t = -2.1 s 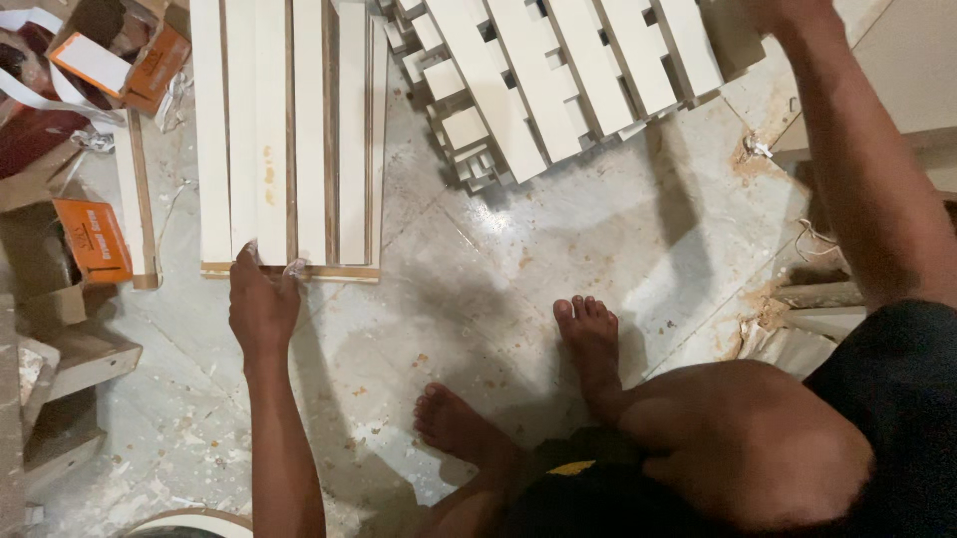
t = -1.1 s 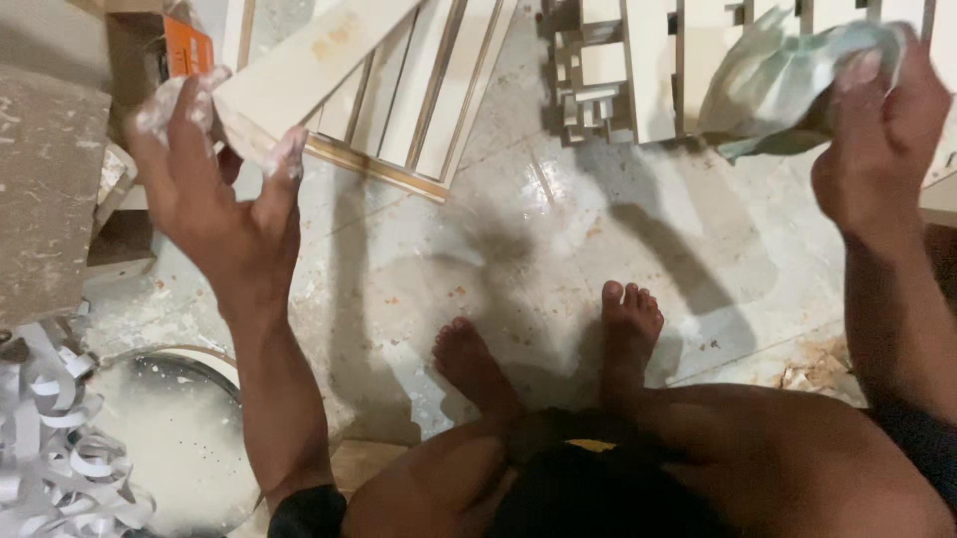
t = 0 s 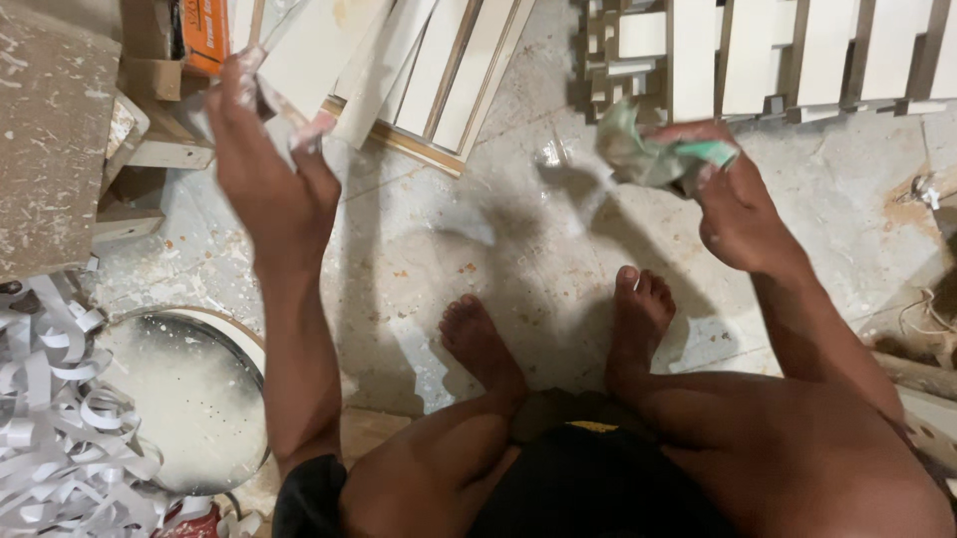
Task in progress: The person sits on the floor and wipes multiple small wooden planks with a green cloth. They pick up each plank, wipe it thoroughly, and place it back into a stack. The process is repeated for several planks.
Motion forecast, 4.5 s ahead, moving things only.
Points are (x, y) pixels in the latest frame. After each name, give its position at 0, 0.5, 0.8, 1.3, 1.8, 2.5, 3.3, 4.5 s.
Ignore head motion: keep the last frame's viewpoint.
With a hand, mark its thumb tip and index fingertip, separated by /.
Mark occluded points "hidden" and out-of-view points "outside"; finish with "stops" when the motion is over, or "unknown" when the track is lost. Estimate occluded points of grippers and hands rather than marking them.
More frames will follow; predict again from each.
white wooden plank with a yellowish stain: (326, 42) (554, 147) (554, 135) (578, 150) (549, 149) (567, 163) (543, 136) (531, 128)
soiled green wiping cloth: (658, 149) (460, 183) (602, 170) (532, 166) (622, 141) (618, 188) (557, 152) (706, 202)
left hand: (289, 117)/(239, 59) (395, 247)/(408, 202) (393, 201)/(400, 156) (377, 220)/(376, 170) (352, 171)/(349, 129) (394, 221)/(377, 136) (394, 203)/(371, 145) (252, 149)/(235, 89)
right hand: (706, 166)/(654, 145) (459, 252)/(443, 188) (591, 191)/(592, 172) (519, 219)/(508, 172) (654, 146)/(606, 140) (640, 187)/(623, 158) (557, 170)/(552, 142) (716, 170)/(730, 147)

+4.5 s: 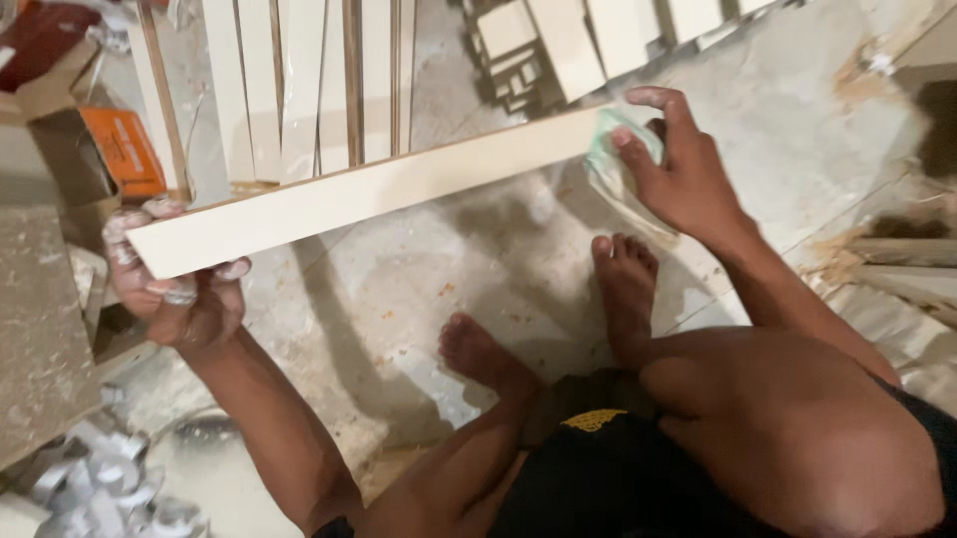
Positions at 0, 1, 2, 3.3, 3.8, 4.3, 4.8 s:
white wooden plank with a yellowish stain: (389, 182) outside stops
white wooden plank: (304, 67) (294, 103) (237, 235) (407, 215) (396, 235) (402, 247) (400, 250)
soiled green wiping cloth: (625, 164) (942, 27) (518, 176) (368, 264) (463, 141) (435, 161) (490, 171)
left hand: (168, 280)/(140, 228) (369, 126)/(328, 86) (250, 301)/(144, 341) (371, 340)/(335, 324) (355, 346)/(321, 318) (384, 344)/(337, 288) (352, 345)/(321, 316)
right hand: (618, 132)/(630, 101) outside (498, 121)/(481, 129) (429, 306)/(366, 295) (484, 147)/(460, 138) (462, 169)/(431, 172) (500, 203)/(489, 178)

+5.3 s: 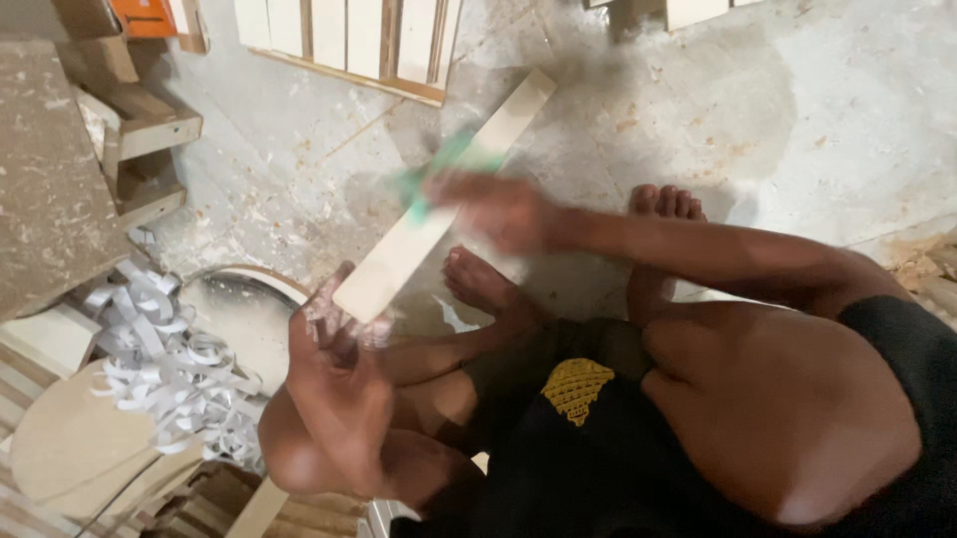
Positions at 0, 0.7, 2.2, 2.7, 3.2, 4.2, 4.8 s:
white wooden plank: (444, 197) (437, 272) outside stops
white wooden plank: (157, 20) (157, 20) outside hidden hidden (397, 68) (401, 101)
soiled green wiping cloth: (437, 172) (553, 211) outside (681, 155) (654, 130) outside outside
left hand: (380, 316)/(333, 281) (391, 380)/(361, 329) (292, 47)/outside unknown
right hand: (467, 220)/(441, 196) (525, 224)/(499, 205) outside (654, 156)/(629, 114) (674, 130)/(621, 117) outside outside

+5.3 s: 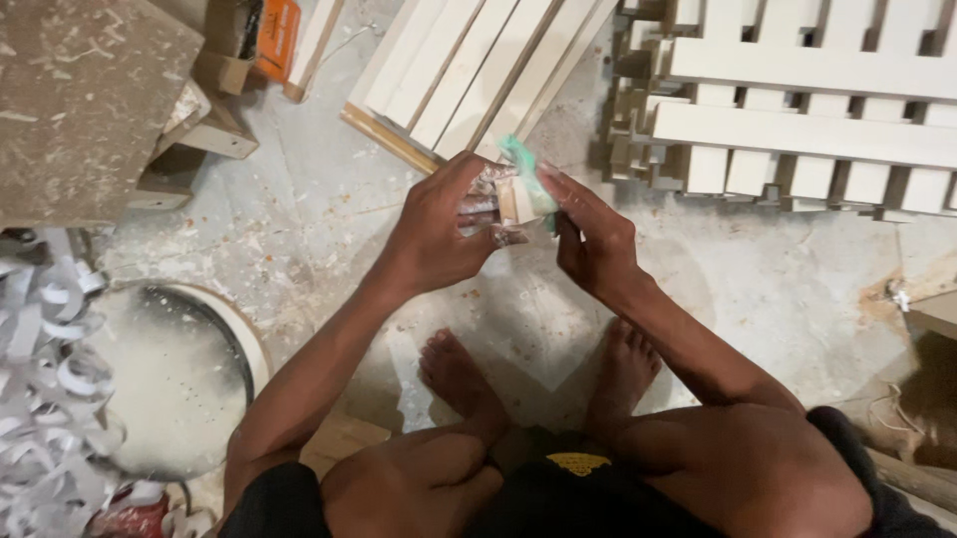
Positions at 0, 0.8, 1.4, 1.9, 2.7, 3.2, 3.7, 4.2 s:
white wooden plank: (519, 199) (512, 196) (509, 192) (521, 192) (493, 212) (390, 185) outside (873, 19)
soiled green wiping cloth: (531, 176) (524, 182) (584, 175) (550, 179) (594, 176) (568, 252) (568, 265) (563, 281)
left hand: (519, 230)/(502, 181) (405, 224)/(412, 180) (416, 191)/(374, 219) (426, 183)/(395, 227) (376, 227)/(350, 256) (184, 134)/(207, 145) outside/(691, 9) outside/(675, 13)
right hand: (560, 207)/(539, 184) (560, 245)/(533, 197) (604, 216)/(595, 176) (573, 233)/(552, 190) (602, 223)/(589, 188) (594, 290)/(574, 253) (602, 268)/(592, 246) (580, 298)/(569, 278)

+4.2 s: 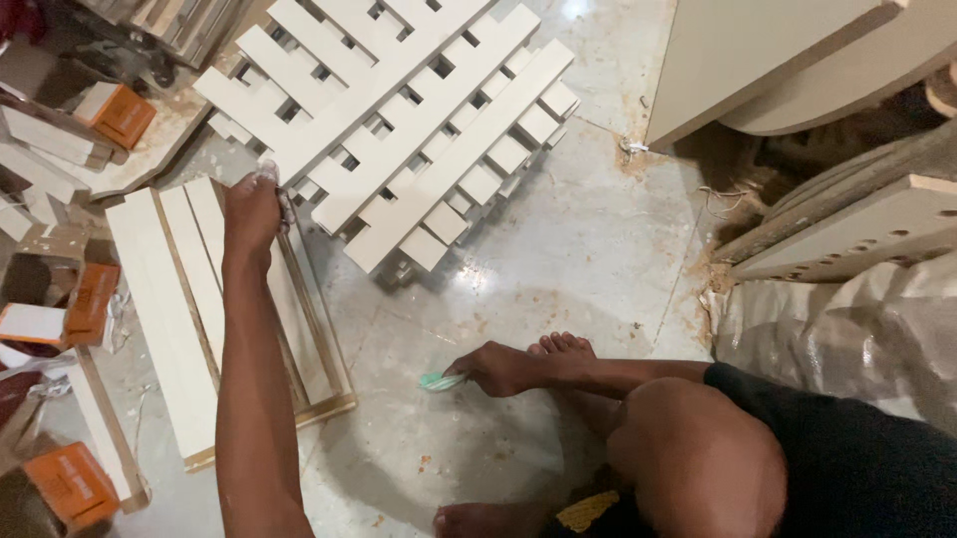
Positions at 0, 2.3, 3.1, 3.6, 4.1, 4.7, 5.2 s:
white wooden plank: (381, 78) hidden hidden hidden (335, 70) stops
red face mask box: hidden hidden hidden (146, 157) (213, 239) (242, 266) (121, 397)
clean green face mask: hidden hidden hidden hidden hidden (237, 287) (145, 414)
left hand: (267, 164)/(284, 186) (189, 268)/(133, 264) (161, 258)/(111, 256) (185, 264)/(116, 259) (176, 294)/(67, 270) (64, 368)/(69, 323) (36, 412)/(46, 389)
right hand: (465, 375)/(441, 375) (71, 96)/(52, 105) (108, 138)/(97, 144) (182, 160)/(172, 165) (274, 242)/(268, 247) (239, 223)/(235, 230) (112, 399)/(132, 382)

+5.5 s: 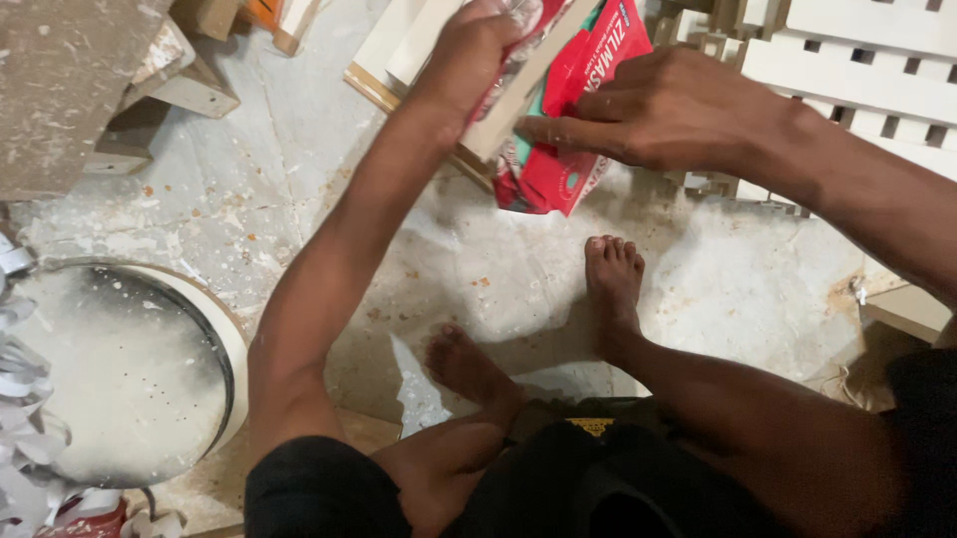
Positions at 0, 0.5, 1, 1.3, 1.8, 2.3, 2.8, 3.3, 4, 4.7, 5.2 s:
red face mask box: (556, 102) (546, 113) (499, 81) hidden hidden hidden hidden hidden hidden hidden hidden
clean green face mask: (526, 127) (571, 129) (686, 79) (671, 208) (732, 167) (700, 107) (669, 132) (736, 224) (861, 285) (890, 301) (786, 256)
left hand: (527, 29)/(540, 27) (538, 45)/(545, 51) outside outside (715, 153)/(742, 38) (688, 102)/(708, 62) (673, 130)/(693, 22) (612, 264)/(644, 267) (738, 299)/(744, 218) (523, 317)/(509, 307) (353, 204)/(332, 189)
right hand: (606, 119)/(532, 120) (590, 185)/(585, 162) (641, 190)/(668, 153) (665, 235)/(671, 204) (759, 98)/(704, 97) (669, 151)/(763, 46) (653, 186)/(647, 180) (734, 234)/(711, 239) (922, 251)/(905, 248) (706, 312)/(716, 306) (663, 319)/(662, 311)

